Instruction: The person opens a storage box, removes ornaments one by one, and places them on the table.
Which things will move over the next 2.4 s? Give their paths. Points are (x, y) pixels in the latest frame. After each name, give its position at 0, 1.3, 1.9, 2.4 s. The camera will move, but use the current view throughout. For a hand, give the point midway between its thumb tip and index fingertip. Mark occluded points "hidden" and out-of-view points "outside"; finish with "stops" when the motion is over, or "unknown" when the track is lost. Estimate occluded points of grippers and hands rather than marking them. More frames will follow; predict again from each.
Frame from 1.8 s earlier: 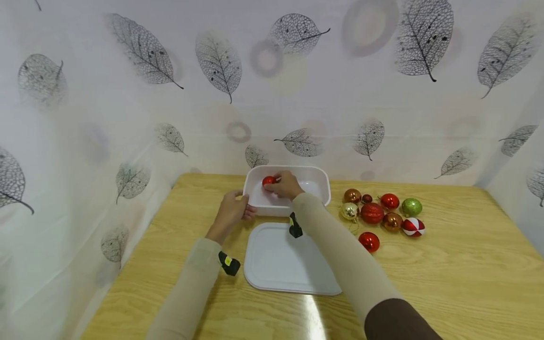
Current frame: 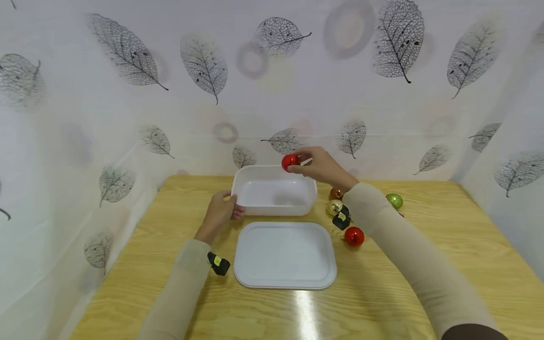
shiny red ball ornament: (290, 163) (376, 207) (377, 231) (374, 236)
right hand: (288, 163) (375, 207) (378, 232) (375, 237)

